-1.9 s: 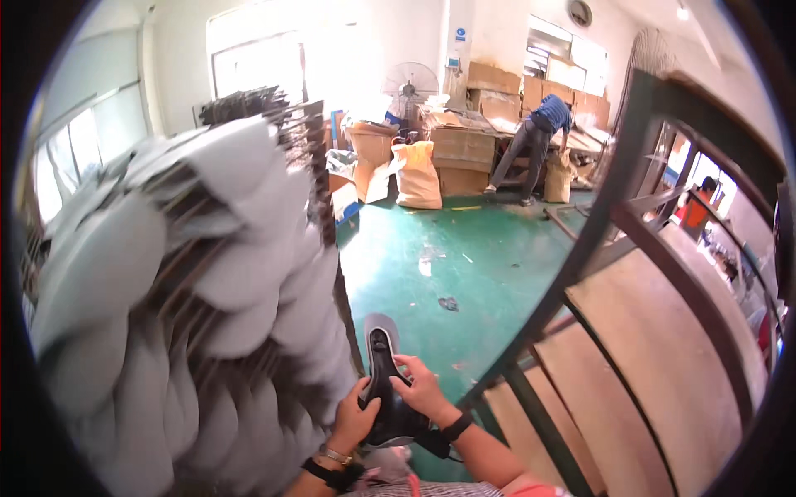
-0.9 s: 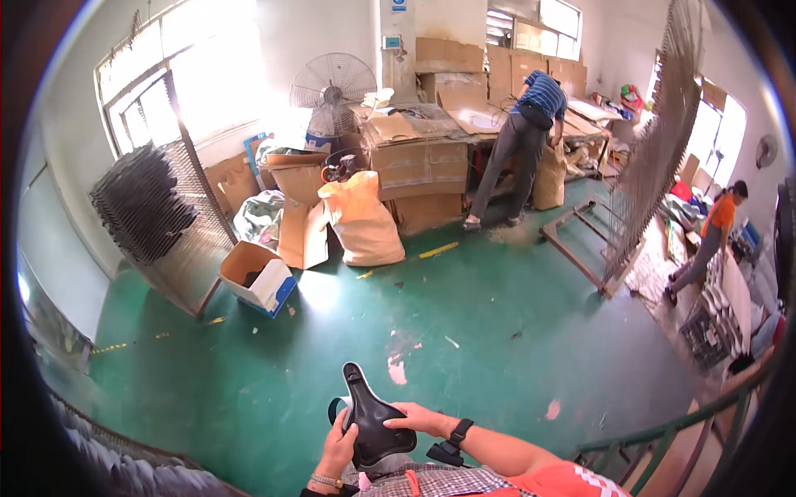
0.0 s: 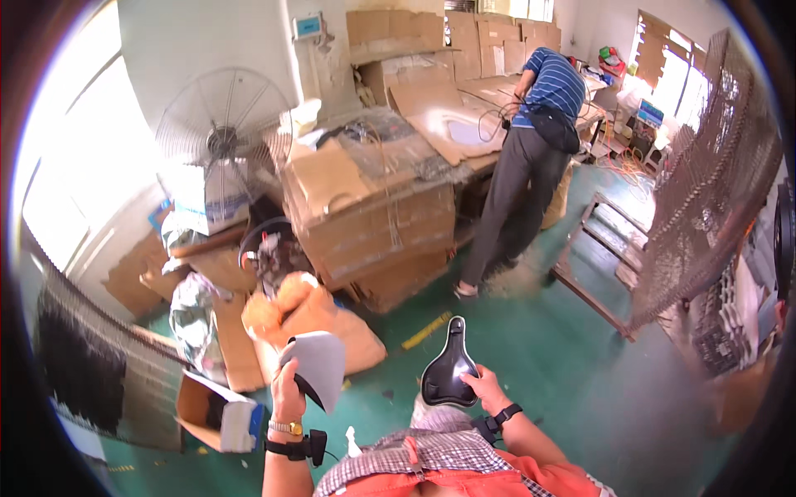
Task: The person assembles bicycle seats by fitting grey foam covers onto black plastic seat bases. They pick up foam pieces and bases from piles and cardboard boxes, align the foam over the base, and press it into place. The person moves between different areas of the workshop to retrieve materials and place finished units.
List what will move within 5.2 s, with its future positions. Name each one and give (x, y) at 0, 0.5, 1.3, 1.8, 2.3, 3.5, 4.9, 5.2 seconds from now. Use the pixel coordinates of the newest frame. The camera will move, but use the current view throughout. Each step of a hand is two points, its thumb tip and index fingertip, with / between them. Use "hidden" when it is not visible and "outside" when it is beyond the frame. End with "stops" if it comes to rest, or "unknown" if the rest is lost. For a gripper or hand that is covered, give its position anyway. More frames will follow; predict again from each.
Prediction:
black bicycle seat base with white rim: (449, 370) (440, 190) (469, 141) (479, 149) (477, 153) (470, 139) (475, 116) (475, 116)
grey seat cover piece: (318, 367) (327, 250) (385, 192) (382, 183) (382, 183) (382, 183) (396, 177) (402, 163)
left hand: (295, 362)/(297, 343) (310, 189)/(312, 181) (401, 146)/(399, 149) (454, 144)/(453, 147) (459, 152)/(455, 154) (458, 149)/(452, 149) (383, 176)/(378, 179) (403, 159)/(406, 160)
right hand: (462, 374)/(464, 366) (451, 191)/(456, 187) (475, 131)/(477, 133) (490, 140)/(490, 139) (493, 145)/(495, 144) (488, 141)/(487, 134) (446, 140)/(455, 135) (434, 177)/(439, 182)

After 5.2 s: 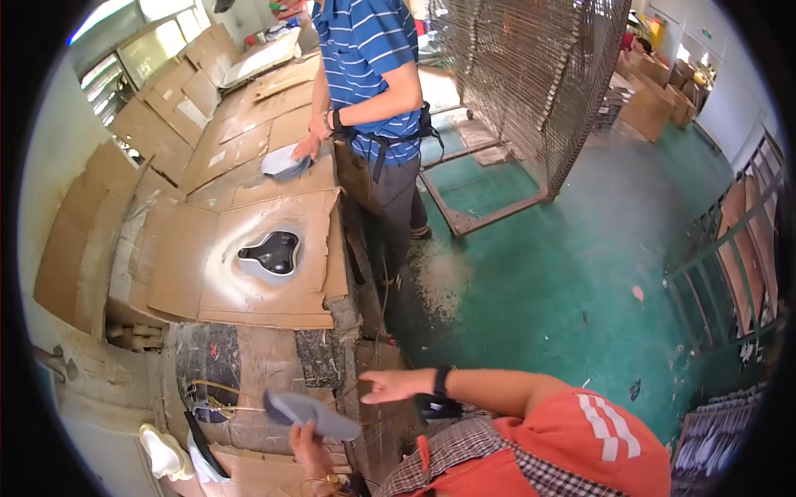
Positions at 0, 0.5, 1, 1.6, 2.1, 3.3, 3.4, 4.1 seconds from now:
black bicycle seat base with white rim: (272, 252) (272, 252) (287, 246) (484, 254) (668, 265) (686, 153) (688, 150) (694, 120)
grey seat cover piece: (311, 415) (486, 305) (512, 343) (575, 325) (623, 386) (670, 232) (672, 230) (693, 171)
left hand: (312, 420)/(312, 412) (432, 324)/(438, 322) (283, 259)/(285, 268) (443, 267)/(446, 260) (626, 258)/(628, 258) (664, 157)/(664, 161) (666, 153)/(667, 159) (680, 123)/(680, 127)
right hand: (365, 393)/(362, 376) (484, 316)/(478, 299) (503, 349)/(506, 349) (572, 331)/(570, 329) (622, 382)/(620, 382) (679, 241)/(674, 241) (680, 237)/(675, 236) (697, 172)/(696, 173)

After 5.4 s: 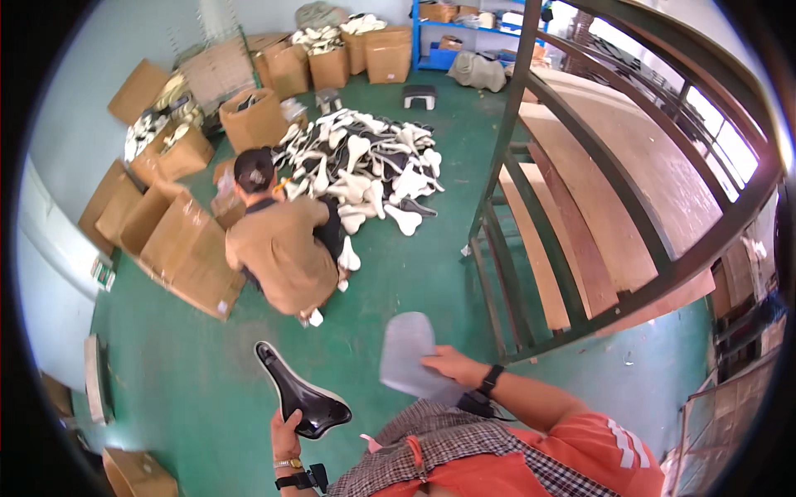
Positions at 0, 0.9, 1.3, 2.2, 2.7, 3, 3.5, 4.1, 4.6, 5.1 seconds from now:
black bicycle seat base with white rim: (305, 398) (374, 154) (427, 116) (427, 92) (389, 101) (373, 95) (350, 87) (329, 62) (331, 51) hidden
grey seat cover piece: (413, 357) (454, 153) (482, 154) (501, 115) (448, 79) (417, 65) (395, 75) (391, 61) (383, 63) (370, 53)
left hand: (299, 413)/(296, 401) (368, 144)/(368, 147) (426, 105)/(425, 105) (429, 83)/(427, 86) (390, 96)/(387, 100) (385, 95)/(383, 100) (353, 79)/(353, 82) (330, 57)/(331, 60) (319, 45)/(314, 50) (348, 38)/(346, 38)
right hand: (422, 362)/(418, 361) (460, 154)/(458, 153) (490, 153)/(488, 152) (509, 115)/(509, 117) (450, 78)/(451, 81) (420, 66)/(419, 67) (399, 75)/(399, 76) (389, 62)/(389, 63) (381, 61)/(382, 63) (370, 53)/(372, 54)

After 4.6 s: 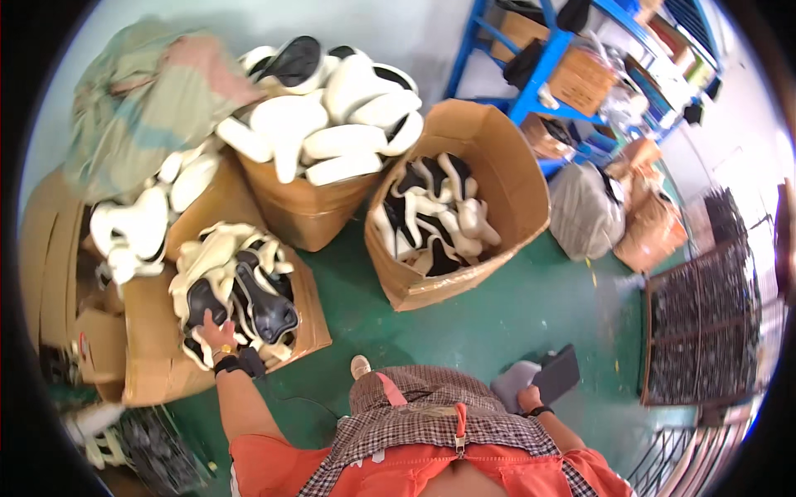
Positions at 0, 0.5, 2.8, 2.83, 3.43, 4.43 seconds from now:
grey seat cover piece: (515, 383) (486, 383) (641, 475) (641, 476) (683, 434) (703, 399)
left hand: (208, 311)/(200, 323) (309, 239)/(299, 228) (678, 428)/(678, 427) (678, 429)/(677, 428) (691, 410)/(691, 410) (702, 379)/(701, 378)
right hand: (521, 399)/(521, 397) (497, 400)/(497, 392) (640, 482)/(637, 484) (641, 481)/(638, 483) (683, 438)/(682, 436) (703, 402)/(702, 400)

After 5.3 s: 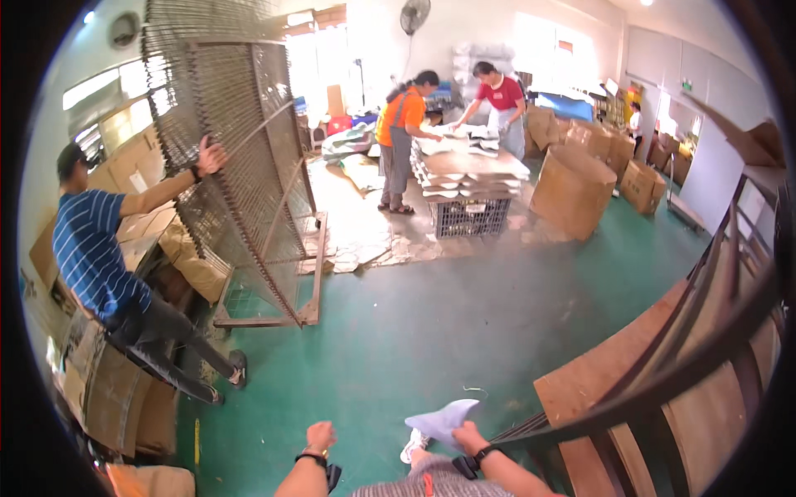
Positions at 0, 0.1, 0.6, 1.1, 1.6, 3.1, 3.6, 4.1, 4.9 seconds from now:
grey seat cover piece: (442, 421) (425, 402) (453, 291) (482, 215) (480, 182) (469, 171) (471, 175) (471, 179) (453, 175)
white foam saddle with black underside: hidden (481, 151) (481, 151) (481, 151) (481, 151) (476, 134) (441, 173) (435, 169) (435, 169)
white foam saddle with black underside: hidden hidden hidden (489, 150) (489, 150) (489, 150) (489, 150) (457, 155) (455, 165)
left hand: (328, 427)/(332, 429) (353, 397)/(355, 399) (372, 285)/(372, 288) (488, 193)/(486, 194) (473, 178)/(473, 180) (452, 167)/(445, 172) (450, 172)/(449, 177) (467, 178)/(464, 182) (457, 165)/(451, 170)
right hand: (448, 430)/(445, 425) (435, 409)/(433, 405) (467, 296)/(466, 295) (490, 218)/(489, 219) (493, 164)/(495, 162) (486, 136)/(479, 134) (474, 152)/(471, 146) (477, 150)/(470, 146) (453, 156)/(449, 155)

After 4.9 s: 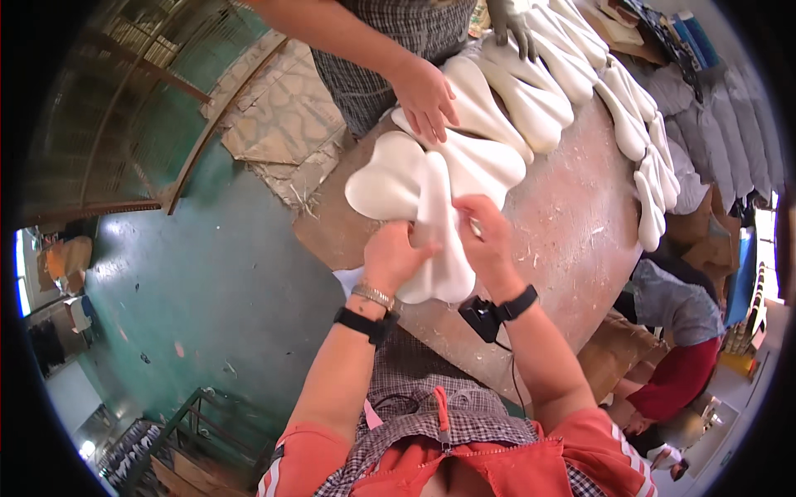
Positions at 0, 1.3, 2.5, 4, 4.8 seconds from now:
grey seat cover piece: (350, 281) hidden outside hidden outside
left hand: (433, 251)/(411, 237) (95, 215)/(101, 209) outside unknown
right hand: (454, 225)/(449, 210) (144, 273)/(138, 245) outside unknown

